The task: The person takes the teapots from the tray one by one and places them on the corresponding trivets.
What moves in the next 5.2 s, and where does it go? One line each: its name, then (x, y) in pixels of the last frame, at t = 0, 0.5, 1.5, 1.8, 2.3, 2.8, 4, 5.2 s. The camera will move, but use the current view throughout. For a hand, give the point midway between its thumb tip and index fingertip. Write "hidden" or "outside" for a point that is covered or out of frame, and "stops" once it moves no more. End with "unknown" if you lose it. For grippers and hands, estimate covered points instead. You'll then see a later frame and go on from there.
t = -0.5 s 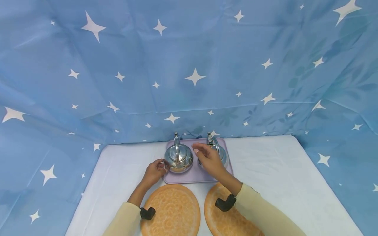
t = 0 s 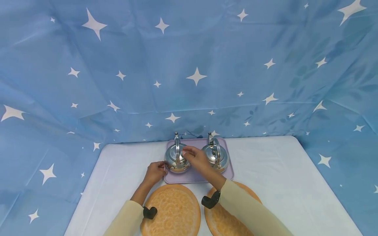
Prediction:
shiny steel teapot: (178, 158) (178, 158) (177, 165) (175, 175) (172, 202) (171, 211) (172, 215) (172, 215)
right hand: (185, 150) (177, 155) (175, 162) (174, 175) (169, 203) (168, 217) (178, 206) (228, 147)

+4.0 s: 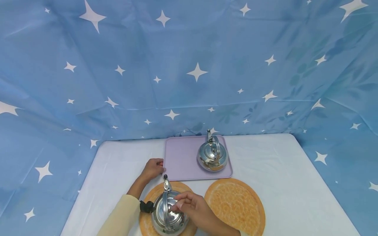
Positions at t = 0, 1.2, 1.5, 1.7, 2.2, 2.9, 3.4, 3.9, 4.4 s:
shiny steel teapot: (212, 155) (212, 155) (212, 155) (212, 155) (212, 156) (216, 160) (221, 165) (231, 185) (235, 199)
right hand: (178, 203) (228, 145) (221, 146) (219, 149) (221, 149) (222, 153) (228, 162) (242, 180) (246, 197)

